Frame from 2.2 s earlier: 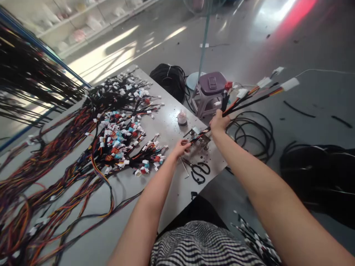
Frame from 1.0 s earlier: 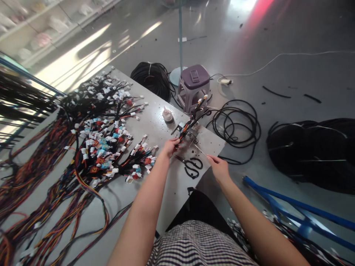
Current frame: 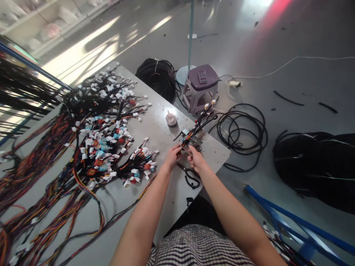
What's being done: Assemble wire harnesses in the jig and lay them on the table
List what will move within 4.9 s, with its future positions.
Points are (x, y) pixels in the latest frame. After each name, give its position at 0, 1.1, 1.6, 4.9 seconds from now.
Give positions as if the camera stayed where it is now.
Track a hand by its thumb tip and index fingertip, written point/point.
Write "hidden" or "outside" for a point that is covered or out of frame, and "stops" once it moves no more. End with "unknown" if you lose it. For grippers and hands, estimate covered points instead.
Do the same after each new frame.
multicolored wire harness with white connectors: (186, 140) (187, 141) (184, 151) (179, 154)
thin metal pin: (185, 149) (184, 149) (184, 149) (196, 168)
left hand: (184, 144)/(185, 146) (181, 143)/(182, 155) (173, 169)/(173, 177) (149, 185)/(154, 184)
right hand: (189, 145)/(187, 153) (194, 134)/(194, 136) (201, 132)/(200, 135) (197, 179)/(202, 184)

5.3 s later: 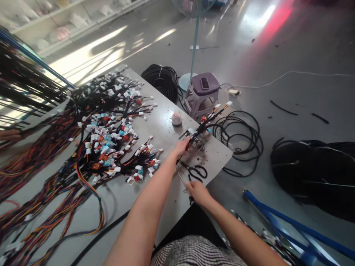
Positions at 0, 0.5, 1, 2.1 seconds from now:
multicolored wire harness with white connectors: (191, 139) (195, 138) (192, 138) (183, 145)
thin metal pin: (182, 178) (180, 173) (177, 167) hidden
black-handled scissors: (194, 171) (194, 171) (194, 171) (198, 161)
left hand: (190, 134)/(193, 146) (195, 140)/(193, 144) (189, 140)/(189, 149) (182, 140)/(184, 153)
right hand: (188, 181)/(192, 190) (200, 116)/(203, 118) (195, 120)/(195, 127) (193, 157)/(192, 169)

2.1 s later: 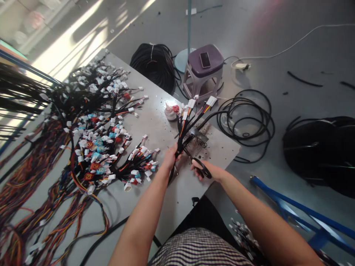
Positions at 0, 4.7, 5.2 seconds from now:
multicolored wire harness with white connectors: hidden outside (182, 243)

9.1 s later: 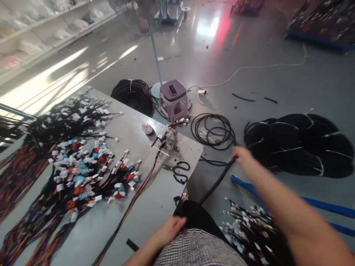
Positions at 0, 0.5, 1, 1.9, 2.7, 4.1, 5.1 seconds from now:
small squeeze bottle: (148, 129) (148, 129) (148, 129) (147, 133) (187, 148) (147, 124) (144, 125)
long black cable sleeve: (214, 187) (229, 224) (201, 219) hidden (209, 192) (201, 183) (182, 156)
left hand: (185, 218)/(181, 233) outside (169, 253)/(171, 247) unknown

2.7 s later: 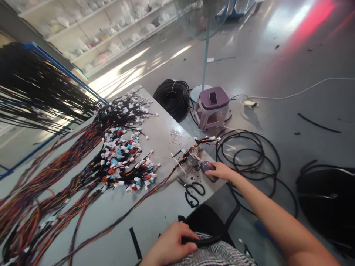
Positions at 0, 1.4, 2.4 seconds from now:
small squeeze bottle: (209, 170) (175, 132) (173, 134)
long black cable sleeve: (216, 236) (211, 220) (199, 179)
left hand: (199, 247)/(201, 241) (194, 238)/(198, 230) (185, 179)/(186, 183)
right hand: (206, 172)/(208, 170) (177, 137)/(178, 130) (203, 179)/(200, 178)

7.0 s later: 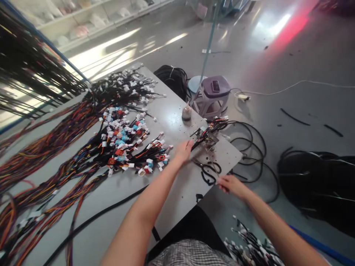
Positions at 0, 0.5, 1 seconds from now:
multicolored wire harness with white connectors: (195, 145) (199, 140) (207, 135)
thin metal pin: (210, 174) (195, 168) (195, 168)
left hand: (191, 145)/(191, 150) (203, 132)/(205, 142) (205, 137)/(200, 146)
right hand: (211, 177)/(215, 184) (218, 127)/(217, 131) (224, 103)/(223, 108)

